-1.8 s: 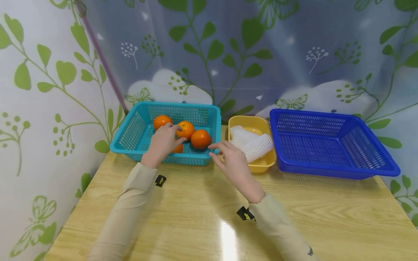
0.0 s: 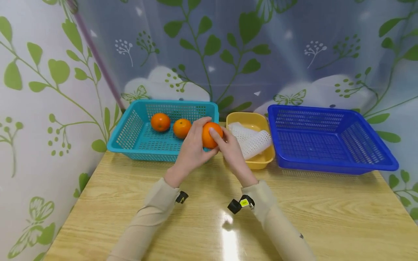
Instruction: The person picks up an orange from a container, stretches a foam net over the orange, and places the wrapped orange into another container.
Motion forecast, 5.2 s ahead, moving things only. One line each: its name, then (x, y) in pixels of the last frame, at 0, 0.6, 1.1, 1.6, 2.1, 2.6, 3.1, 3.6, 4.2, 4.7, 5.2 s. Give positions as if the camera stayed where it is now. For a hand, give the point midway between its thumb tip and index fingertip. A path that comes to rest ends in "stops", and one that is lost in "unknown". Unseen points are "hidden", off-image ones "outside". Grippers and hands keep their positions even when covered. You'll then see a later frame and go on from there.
orange: (212, 135) (221, 142) (232, 157) (234, 176) (234, 185) (233, 188) (234, 189) (234, 188) (231, 186) stops
white foam net sleeve: (254, 144) (254, 144) (254, 144) (254, 144) (254, 144) (254, 144) (250, 145) (250, 144) (255, 131) (249, 146) (241, 153)
left hand: (215, 133) (223, 141) (230, 154) (233, 173) (235, 182) (234, 182) (234, 183) (234, 182) (233, 180) (229, 154) (228, 148)
right hand: (211, 128) (223, 136) (233, 153) (236, 173) (236, 181) (238, 176) (250, 146) (247, 145) (262, 130) (257, 139) (244, 146)

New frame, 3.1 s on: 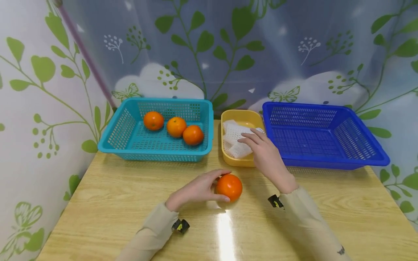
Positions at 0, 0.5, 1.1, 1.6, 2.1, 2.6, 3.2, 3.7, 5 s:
white foam net sleeve: (246, 144) (245, 142) (250, 129) (244, 145) (236, 152) (237, 160) (223, 165) (224, 178) (227, 180)
left hand: (229, 182) (230, 181) (229, 179) (224, 152) (223, 146) (226, 146) (225, 155) (218, 163) (218, 162)
right hand: (246, 144) (242, 143) (257, 128) (252, 137) (240, 144) (235, 151) (234, 156) (234, 166) (237, 168)

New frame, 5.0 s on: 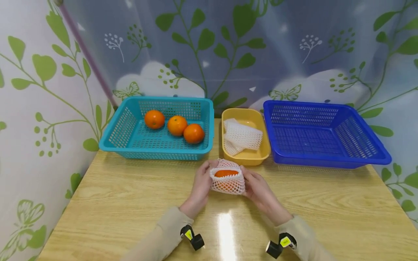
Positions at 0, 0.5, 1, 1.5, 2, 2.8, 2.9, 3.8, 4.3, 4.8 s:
orange: (227, 179) (230, 179) (230, 176) (235, 177) (230, 165) (243, 159) (243, 159) (289, 133) (285, 139) (286, 142)
white foam net sleeve: (227, 178) (230, 177) (228, 176) (237, 177) (230, 167) (243, 162) (243, 162) (289, 135) (284, 138) (287, 140)
left hand: (218, 160) (222, 155) (224, 158) (229, 158) (223, 154) (230, 153) (230, 153) (223, 154) (213, 146) (200, 125)
right hand: (237, 166) (236, 164) (239, 160) (242, 164) (237, 157) (243, 155) (243, 155) (286, 129) (281, 135) (283, 126)

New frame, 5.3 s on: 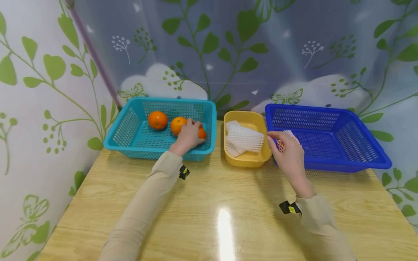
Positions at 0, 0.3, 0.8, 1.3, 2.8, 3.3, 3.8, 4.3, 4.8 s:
orange: (199, 134) (198, 136) (208, 125) (232, 146) (232, 183) (232, 184) stops
white foam net sleeve: (246, 138) (246, 138) (246, 138) (246, 138) (246, 138) (246, 138) (243, 137) (243, 137) (249, 130)
left hand: (204, 133) (203, 135) (212, 121) (234, 141) (233, 179) (231, 180) (231, 180) (232, 180) (229, 167)
right hand: (265, 136) (250, 146) (237, 146) (233, 147) (233, 181) (246, 147) (242, 133) (247, 131) (251, 131)

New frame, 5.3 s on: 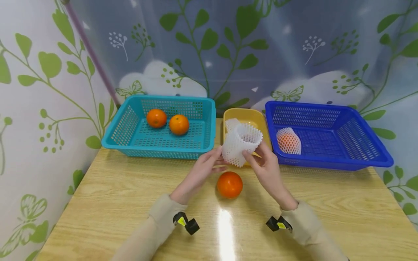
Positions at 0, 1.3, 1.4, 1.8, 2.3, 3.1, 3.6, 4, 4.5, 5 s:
orange: (230, 185) (230, 185) (230, 185) (230, 185) (230, 185) (230, 184) (229, 180) (231, 175) (234, 172) (235, 171)
white foam net sleeve: (241, 144) (239, 173) (237, 173) (233, 166) (230, 179) (230, 184) (229, 179) (232, 175) (234, 172) (235, 172)
left hand: (224, 148) (235, 156) (235, 157) (231, 154) (225, 159) (220, 167) (219, 162) (222, 153) (227, 157) (232, 162)
right hand: (244, 144) (236, 160) (236, 161) (240, 157) (239, 167) (240, 172) (238, 168) (240, 160) (244, 157) (246, 160)

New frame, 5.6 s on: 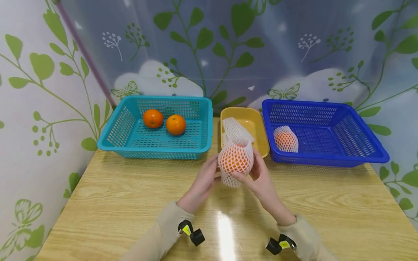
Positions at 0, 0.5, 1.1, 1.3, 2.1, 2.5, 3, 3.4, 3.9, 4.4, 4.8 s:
orange: (235, 160) (241, 159) (311, 122) (318, 128) (307, 139) stops
orange: (176, 125) (176, 125) (176, 125) (176, 125) (176, 125) (176, 125) (176, 125) (176, 125) (176, 123) (198, 113) (221, 133)
white foam net sleeve: (236, 162) (241, 161) (311, 123) (318, 129) (307, 138) stops
left hand: (224, 153) (229, 149) (217, 148) (211, 145) (183, 116) (175, 97) (181, 113) (184, 122) (183, 120) (200, 113) (222, 129)
right hand: (237, 158) (241, 155) (306, 118) (314, 124) (305, 136) (307, 128) (286, 134) (266, 143) (243, 156) (232, 150) (229, 142)

